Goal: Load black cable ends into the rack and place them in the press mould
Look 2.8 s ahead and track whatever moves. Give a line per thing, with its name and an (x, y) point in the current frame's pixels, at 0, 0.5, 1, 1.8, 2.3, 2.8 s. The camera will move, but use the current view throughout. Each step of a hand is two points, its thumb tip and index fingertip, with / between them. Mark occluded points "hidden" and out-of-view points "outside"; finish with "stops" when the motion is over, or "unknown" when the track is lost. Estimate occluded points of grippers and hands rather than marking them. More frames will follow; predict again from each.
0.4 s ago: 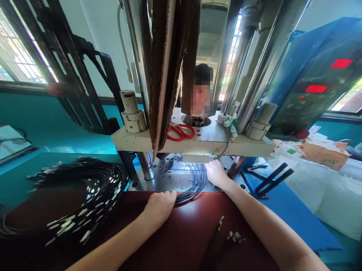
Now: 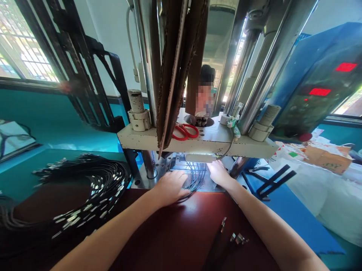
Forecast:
small bunch of black cables: (193, 184) (191, 187) (190, 188) stops
left hand: (189, 191)/(187, 180) (202, 174)/(203, 161) (203, 171)/(203, 160) (188, 167)/(189, 158) (190, 165)/(191, 157) (174, 161)/(177, 159)
right hand: (212, 167)/(205, 163) (205, 166)/(201, 161) (205, 164)/(200, 162) (196, 159)/(190, 158) (198, 161)/(194, 160) (214, 162)/(211, 161)

